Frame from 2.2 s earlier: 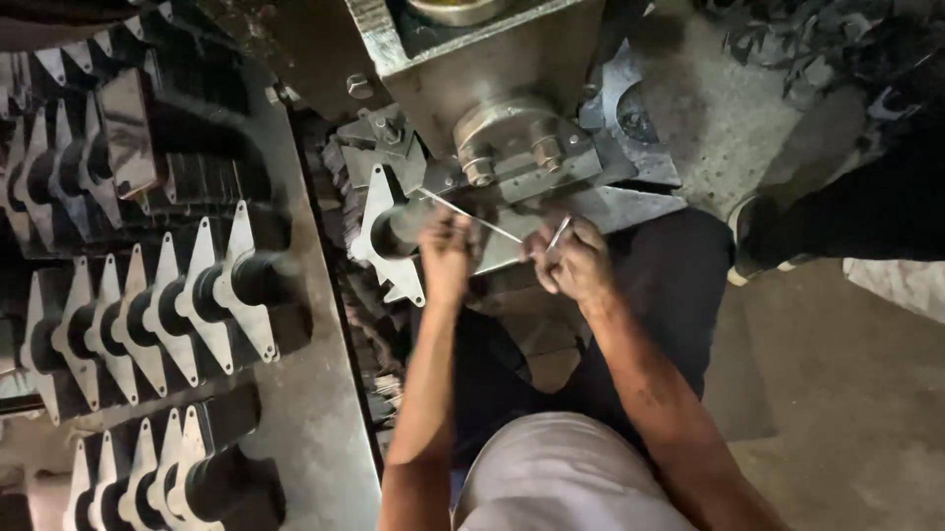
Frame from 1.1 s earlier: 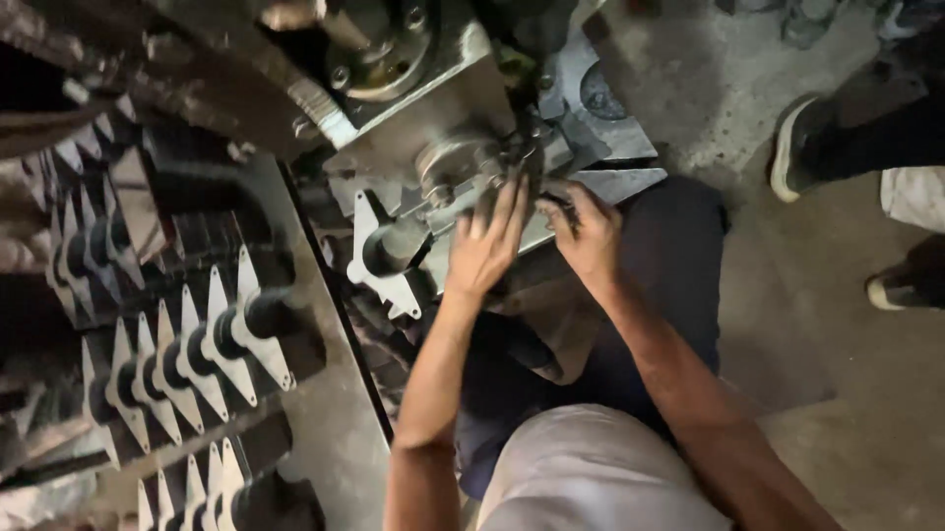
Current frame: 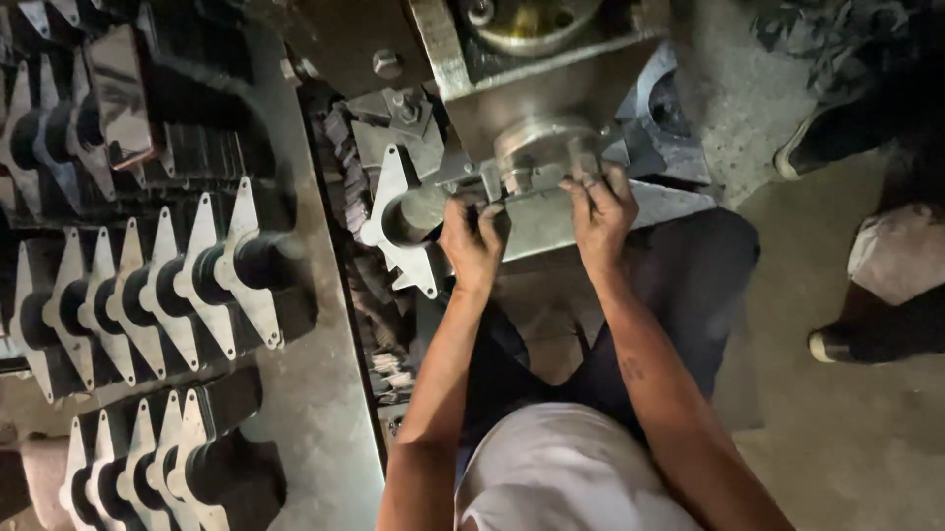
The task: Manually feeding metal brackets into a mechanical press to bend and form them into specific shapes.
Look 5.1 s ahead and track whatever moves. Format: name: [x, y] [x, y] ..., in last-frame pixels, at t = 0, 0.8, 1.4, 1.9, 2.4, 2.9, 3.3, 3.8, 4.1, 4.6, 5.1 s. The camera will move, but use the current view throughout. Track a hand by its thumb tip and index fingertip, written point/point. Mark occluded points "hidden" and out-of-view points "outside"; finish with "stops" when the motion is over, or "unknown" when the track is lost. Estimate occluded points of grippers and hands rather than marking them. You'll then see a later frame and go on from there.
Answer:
metal yoke bracket: [376, 227] [390, 211] [460, 193] [454, 187] [490, 171] [572, 132] [585, 107] [550, 138] [508, 146] [521, 140] [515, 136]
left hand: [489, 204]/[477, 202] [399, 218]/[384, 217] [462, 216]/[475, 233] [476, 233]/[475, 226] [456, 202]/[453, 181] [514, 212]/[514, 210] [519, 210]/[512, 207] [520, 173]/[520, 142] [477, 196]/[455, 182] [471, 187]/[469, 186] [474, 184]/[468, 182]
right hand: [571, 177]/[577, 167] [644, 159]/[608, 189] [504, 216]/[498, 231] [498, 201]/[496, 223] [538, 168]/[516, 155] [540, 193]/[524, 183] [531, 180]/[527, 151] [542, 179]/[559, 149] [546, 177]/[551, 149] [560, 155]/[565, 151] [552, 161]/[562, 153]

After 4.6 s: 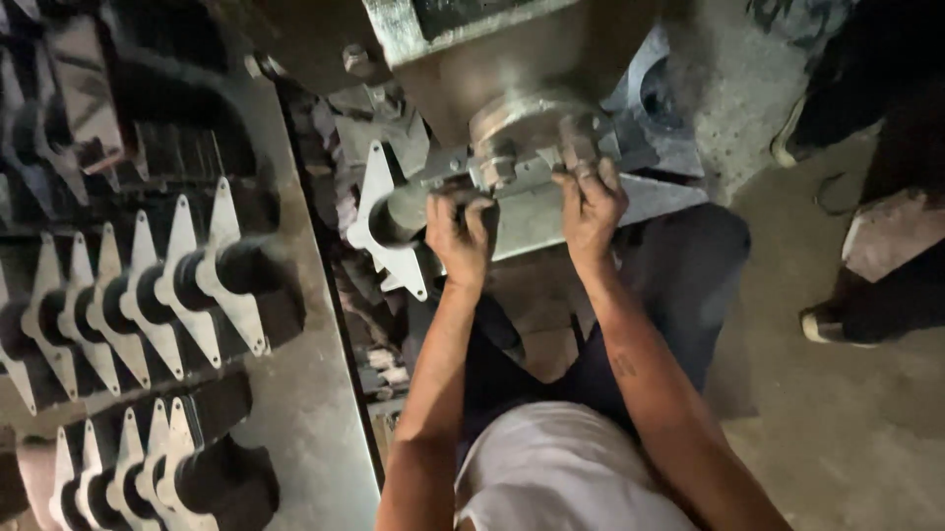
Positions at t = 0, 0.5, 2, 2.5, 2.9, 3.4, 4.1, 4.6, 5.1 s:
metal yoke bracket: [365, 230] [365, 230] [463, 202] [459, 184] [481, 210] [544, 192] [549, 150] [537, 152] [501, 159]
left hand: [474, 201]/[472, 201] [477, 198]/[471, 197] [476, 248]/[484, 255] [474, 235]/[452, 209] [451, 198]/[457, 198] [495, 237]/[501, 225] [513, 227]/[509, 216] [508, 199]/[504, 172] [457, 210]/[448, 209]
right hand: [563, 167]/[567, 163] [554, 173]/[564, 166] [499, 225]/[501, 251] [564, 188]/[503, 228] [550, 200]/[517, 192] [522, 230]/[514, 223] [528, 206]/[525, 175] [535, 189]/[557, 164] [540, 183]/[540, 162]

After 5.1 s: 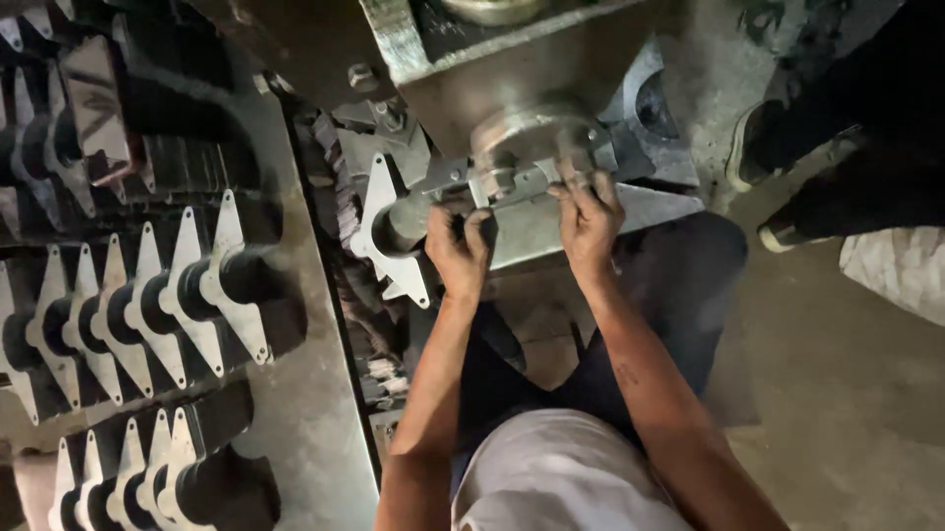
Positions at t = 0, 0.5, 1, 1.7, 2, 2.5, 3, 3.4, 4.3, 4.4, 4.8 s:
metal yoke bracket: [520, 159] [514, 163] [625, 128] hidden hidden hidden hidden hidden hidden hidden hidden
metal yoke bracket: [366, 237] [366, 237] [355, 223] [462, 199] [463, 190] [470, 181] [489, 197] [569, 148] [512, 145] [503, 152] [511, 151]
left hand: [475, 210]/[466, 210] [477, 210]/[461, 212] [360, 231]/[343, 249] [456, 218]/[470, 227] [478, 243]/[486, 249] [489, 220]/[463, 187] [488, 208]/[491, 207] [508, 222]/[510, 220] [490, 191]/[470, 164] [491, 206]/[454, 179] [475, 198]/[461, 198]
right hand: [561, 184]/[561, 163] [550, 180]/[559, 170] [621, 124]/[618, 148] [503, 224]/[500, 241] [501, 214]/[498, 237] [548, 204]/[515, 224] [532, 230]/[518, 238] [544, 208]/[525, 192] [547, 188]/[558, 165] [542, 192]/[548, 165] [553, 172]/[553, 152]

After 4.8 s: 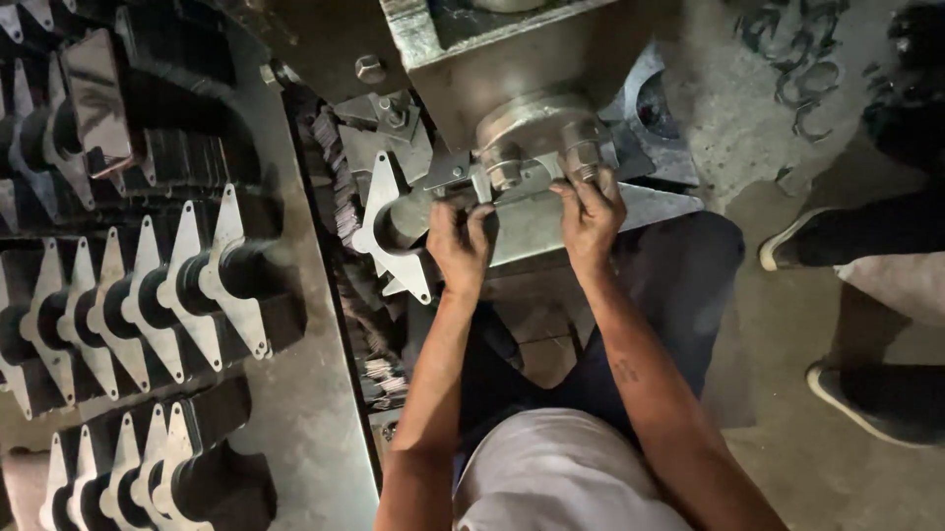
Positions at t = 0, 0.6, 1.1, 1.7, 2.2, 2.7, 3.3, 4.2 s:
metal yoke bracket: [369, 235] [377, 219] [447, 243] [478, 195] [472, 198] [492, 219] [568, 155] [527, 152]
left hand: [481, 205]/[468, 206] [354, 234]/[337, 219] [444, 239]/[439, 248] [477, 237]/[485, 249] [489, 252]/[468, 233] [461, 202]/[463, 199] [517, 227]/[512, 228] [517, 204]/[495, 173]
right hand: [561, 182]/[563, 162] [558, 178]/[560, 165] [590, 175]/[574, 198] [514, 216]/[508, 240] [521, 210]/[494, 239] [564, 192]/[539, 189] [534, 215]/[526, 205] [569, 202]/[584, 176]

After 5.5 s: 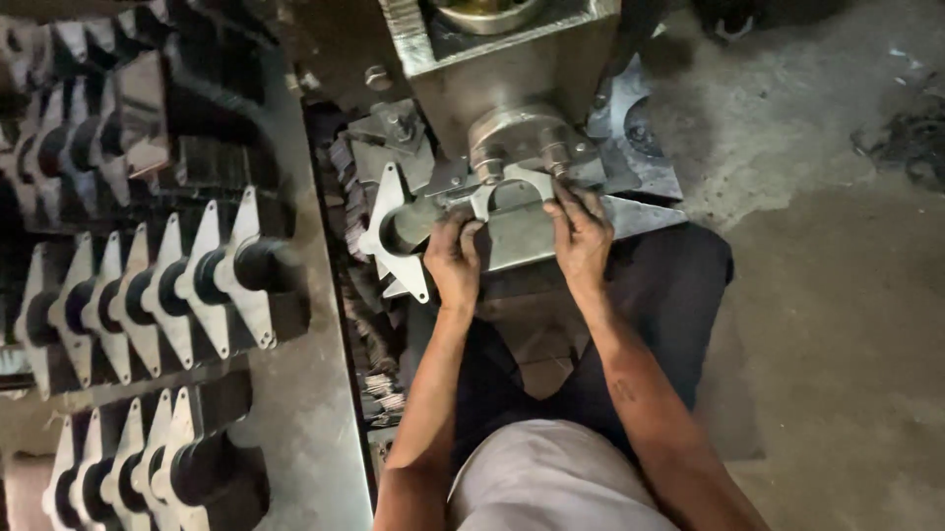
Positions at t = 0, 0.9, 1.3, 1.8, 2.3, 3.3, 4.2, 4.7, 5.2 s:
metal yoke bracket: [514, 174] [506, 175] [493, 191] hidden hidden hidden hidden hidden hidden
metal yoke bracket: [372, 239] [372, 239] [378, 248] [460, 242] [467, 203] [546, 196] [557, 167] [537, 177] [509, 173]
left hand: [470, 220]/[465, 209] [469, 227]/[461, 220] [374, 247]/[362, 264] [458, 234]/[463, 247] [465, 246]/[471, 251] [495, 245]/[499, 240] [507, 250]/[499, 246] [521, 218]/[507, 206] [473, 223]/[459, 224]
right hand: [549, 197]/[555, 178] [543, 198]/[555, 187] [539, 202]/[549, 199] [504, 263]/[490, 279] [501, 220]/[498, 244] [520, 233]/[511, 222] [520, 219]/[541, 174] [537, 210]/[555, 191] [550, 200]/[548, 178]

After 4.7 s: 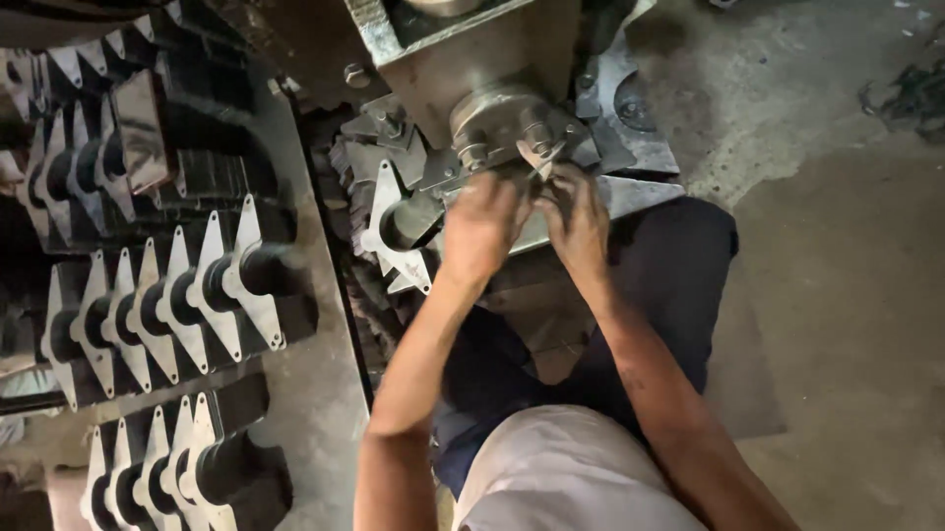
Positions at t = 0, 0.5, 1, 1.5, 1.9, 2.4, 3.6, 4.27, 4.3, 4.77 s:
metal yoke bracket: [539, 162] [505, 162] [507, 167] [645, 125] [830, 104] stops
metal yoke bracket: [375, 236] [375, 236] [375, 236] [366, 242] [460, 228] [452, 204] [544, 168] [529, 145] [533, 143] [544, 123]
left hand: [526, 205]/[511, 194] [478, 214]/[464, 217] [479, 218]/[462, 214] [356, 248]/[342, 255] [465, 229]/[472, 238] [464, 239]/[469, 247] [489, 223]/[489, 219] [496, 219]/[492, 215] [499, 217]/[494, 214] [521, 161]/[518, 137]
right hand: [541, 196]/[558, 175] [554, 185]/[550, 163] [542, 193]/[552, 173] [651, 129]/[651, 137] [508, 247]/[500, 260] [493, 221]/[492, 246] [516, 217]/[500, 213] [495, 210]/[486, 193] [495, 210]/[485, 192] [542, 168]/[572, 138]

